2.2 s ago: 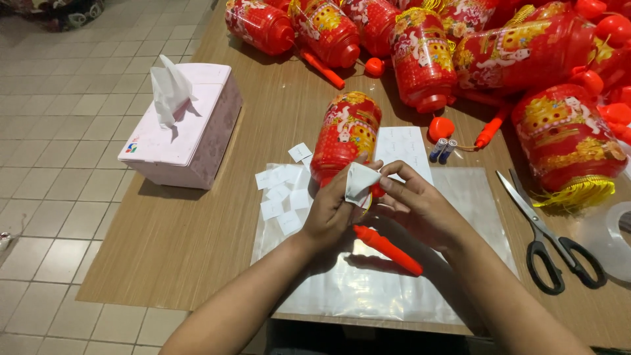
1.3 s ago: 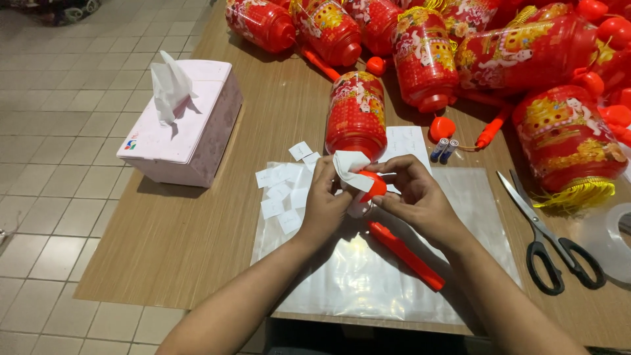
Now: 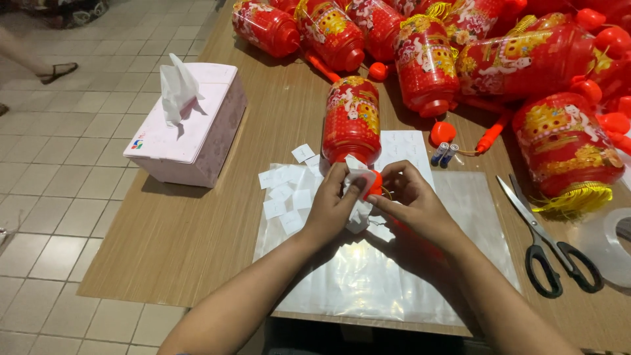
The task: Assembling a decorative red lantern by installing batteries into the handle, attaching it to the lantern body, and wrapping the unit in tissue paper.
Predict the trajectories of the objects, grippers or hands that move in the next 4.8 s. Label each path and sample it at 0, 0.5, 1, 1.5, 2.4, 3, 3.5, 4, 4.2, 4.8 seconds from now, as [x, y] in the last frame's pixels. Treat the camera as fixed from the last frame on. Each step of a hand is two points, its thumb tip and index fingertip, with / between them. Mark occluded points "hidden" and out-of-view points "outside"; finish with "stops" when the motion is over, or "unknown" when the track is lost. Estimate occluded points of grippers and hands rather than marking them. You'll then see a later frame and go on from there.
red lantern with yellow tassel: [352, 119] [352, 119] [352, 119] [352, 119] [352, 119] [358, 170] [352, 177] [353, 182] [348, 164] [358, 194]
white tissue: [358, 189] [370, 200] [368, 201] [361, 206] [290, 159] [355, 197] [299, 144] [314, 161] [358, 186] [343, 165]
red heart-shaped lantern cap: [373, 184] [383, 196] [383, 197] [383, 192] [444, 237] [413, 266] stops
red plastic lantern handle: [406, 232] [433, 232] [462, 233] [462, 233] [473, 251] [478, 233] stops
left hand: [359, 185]/[359, 179] [364, 196]/[375, 188] [365, 199]/[377, 189] [366, 188]/[373, 188] [274, 146]/[269, 134] [371, 199]/[370, 167] [290, 158]/[300, 151] [322, 190]/[319, 172] [385, 226]/[395, 201] [352, 167]/[359, 146]
right hand: [370, 202]/[380, 177] [374, 207]/[372, 189] [379, 205]/[383, 176] [374, 203]/[380, 172] [436, 225]/[437, 226] [376, 227]/[391, 163] [370, 235]/[388, 169] [367, 234]/[383, 167] [383, 229]/[390, 164] [372, 235]/[388, 167]

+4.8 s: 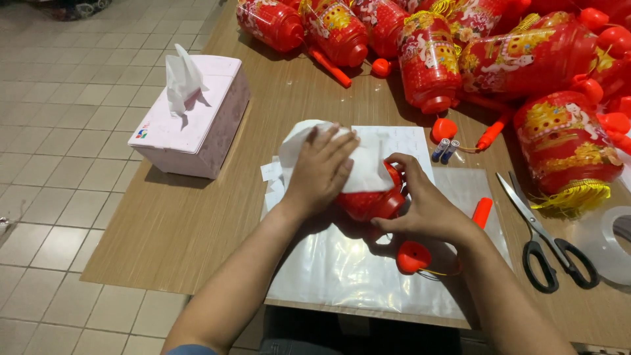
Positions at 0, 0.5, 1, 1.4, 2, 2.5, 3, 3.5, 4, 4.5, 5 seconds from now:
red lantern with yellow tassel: [357, 179] [355, 176] [349, 176] [349, 174] [346, 175] [348, 174] [347, 176] [349, 178] [349, 175] [350, 158] [348, 166]
white tissue: [343, 158] [329, 146] [327, 145] [329, 148] [327, 146] [333, 145] [334, 147] [337, 150] [336, 147] [374, 176] [358, 169]
left hand: [352, 160]/[360, 140] [333, 148]/[340, 127] [329, 144]/[340, 128] [331, 148]/[341, 130] [327, 144]/[335, 127] [331, 144]/[341, 126] [332, 147]/[343, 128] [334, 151]/[347, 131] [339, 152]/[349, 131] [381, 186]/[395, 161] [370, 180]/[381, 159]
right hand: [371, 227]/[388, 160] [377, 230]/[390, 165] [373, 232]/[384, 164] [353, 229]/[386, 165] [354, 235]/[381, 162] [356, 232]/[378, 163] [356, 234]/[380, 164] [359, 230]/[378, 162] [364, 229]/[372, 170] [352, 225]/[393, 161] [348, 238]/[389, 164]

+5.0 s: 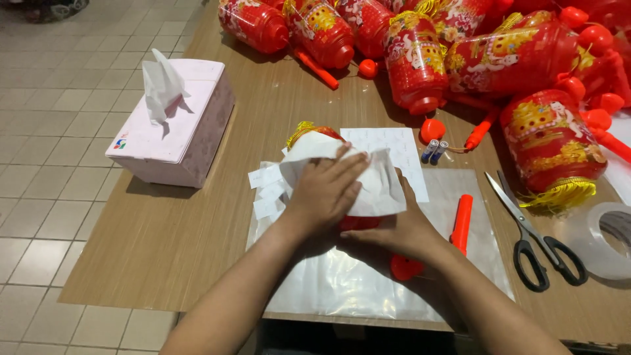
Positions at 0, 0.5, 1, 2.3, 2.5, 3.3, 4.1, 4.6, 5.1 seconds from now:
red lantern with yellow tassel: [337, 174] [339, 187] [340, 165] [345, 187] [344, 188] [341, 177] [330, 191] [341, 190] [337, 193]
white tissue: [347, 175] [322, 159] [350, 177] [337, 161] [330, 157] [338, 170] [313, 150] [331, 169] [324, 160]
left hand: [360, 185]/[370, 163] [335, 166]/[347, 146] [366, 197]/[381, 171] [339, 166]/[351, 144] [336, 162]/[345, 138] [358, 184]/[371, 160] [315, 155]/[327, 134] [348, 181]/[359, 165] [337, 171]/[346, 151]
right hand: [339, 246]/[378, 168] [348, 244]/[364, 178] [337, 230]/[359, 166] [357, 237]/[370, 169] [353, 238]/[368, 169] [361, 237]/[372, 174] [361, 251]/[356, 184] [346, 245]/[371, 170] [352, 246]/[371, 175]

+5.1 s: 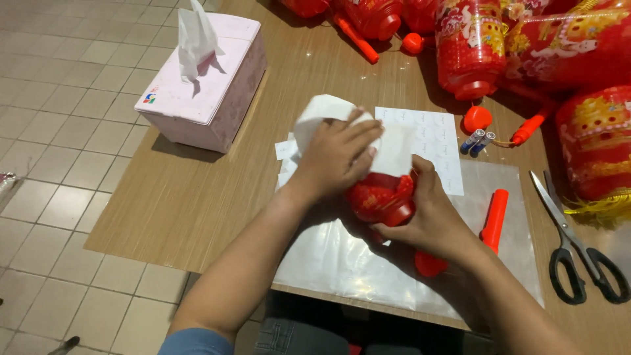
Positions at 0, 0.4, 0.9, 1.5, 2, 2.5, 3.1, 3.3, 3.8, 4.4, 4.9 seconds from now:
red lantern with yellow tassel: [369, 176] [367, 173] [383, 183] [382, 180] [373, 158] [364, 147] [363, 162] [360, 170] [399, 171] [407, 170] [417, 154]
white tissue: [359, 138] [361, 132] [374, 148] [373, 152] [368, 138] [378, 157] [364, 146] [337, 120] [374, 136] [376, 131] [317, 113]
left hand: [372, 152]/[383, 131] [370, 146]/[380, 123] [381, 160]/[391, 133] [390, 166]/[404, 140] [376, 152]/[389, 127] [398, 174]/[416, 151] [392, 161]/[402, 143] [343, 123]/[351, 110] [371, 141]/[372, 114] [360, 135]/[362, 116] [310, 106]/[317, 109]
right hand: [378, 232]/[409, 160] [376, 236]/[399, 169] [386, 210]/[414, 157] [375, 238]/[423, 162] [383, 211]/[422, 159] [380, 214]/[422, 166] [390, 220]/[407, 172] [385, 224]/[404, 169] [445, 216]/[449, 152] [411, 215]/[433, 145] [442, 208]/[459, 138]

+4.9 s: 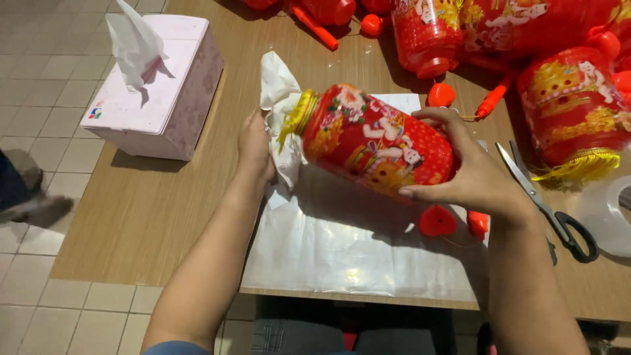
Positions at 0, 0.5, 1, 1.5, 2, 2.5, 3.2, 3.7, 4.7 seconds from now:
red lantern with yellow tassel: [377, 141] [357, 124] [370, 128] [392, 89] [352, 105] [398, 113] [432, 88] [397, 124] [408, 131]
white tissue: [279, 108] [278, 91] [274, 95] [309, 130] [340, 211] [329, 175] [342, 126] [320, 201] [324, 207]
red heart-shaped lantern cap: [438, 221] [438, 221] [438, 221] [438, 221] [364, 214] [349, 207] [331, 176] [329, 234] [337, 243]
red plastic lantern handle: [477, 215] [477, 215] [477, 215] [477, 215] [456, 194] [447, 192] [390, 202] [388, 222] [392, 219]
left hand: [271, 102]/[279, 105] [287, 131]/[301, 124] [276, 127]/[285, 125] [291, 124]/[301, 102] [339, 137]/[375, 148] [315, 130]/[346, 147] [328, 138]/[341, 135] [314, 116]/[376, 134] [314, 130]/[371, 150]
right hand: [406, 193]/[416, 120] [368, 182]/[400, 116] [380, 178]/[409, 113] [408, 121]/[436, 95] [363, 178]/[396, 115] [382, 207]/[388, 143] [379, 162]/[412, 106] [384, 198]/[392, 126] [394, 179]/[403, 146]

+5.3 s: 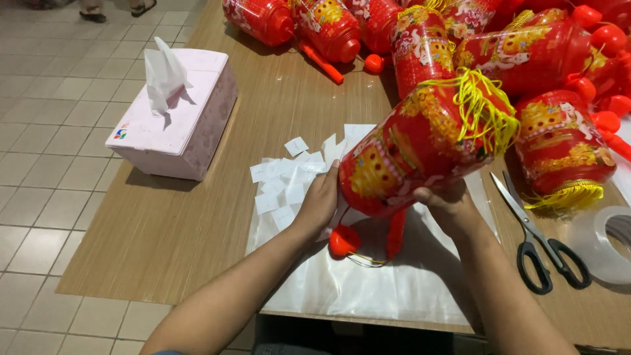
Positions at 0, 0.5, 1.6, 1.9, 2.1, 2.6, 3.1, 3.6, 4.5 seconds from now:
red lantern with yellow tassel: [422, 148] [433, 133] [370, 237] [367, 235] [370, 240] [374, 234] [374, 237] stops
white tissue: [335, 187] [344, 161] [339, 160] [296, 132] [347, 146] [337, 155] [337, 162] [341, 156] [352, 171]
red heart-shaped lantern cap: [344, 241] [346, 247] [432, 341] [427, 344] [429, 344] [423, 344] stops
red plastic lantern handle: [395, 233] [388, 230] [439, 293] stops
left hand: [340, 155]/[367, 187] [355, 179]/[352, 148] [334, 190]/[340, 149] [290, 151]/[293, 132] [325, 170]/[340, 143] [340, 184]/[336, 171] [331, 187]/[334, 179] [334, 178]/[338, 168] [337, 181]/[339, 169]
right hand: [400, 185]/[409, 148] [461, 147]/[421, 128] [376, 275]/[349, 219] [377, 274]/[350, 225] [377, 277]/[349, 227] [380, 263]/[356, 220] [380, 269]/[354, 223] [380, 263]/[356, 219] [378, 256]/[356, 220]

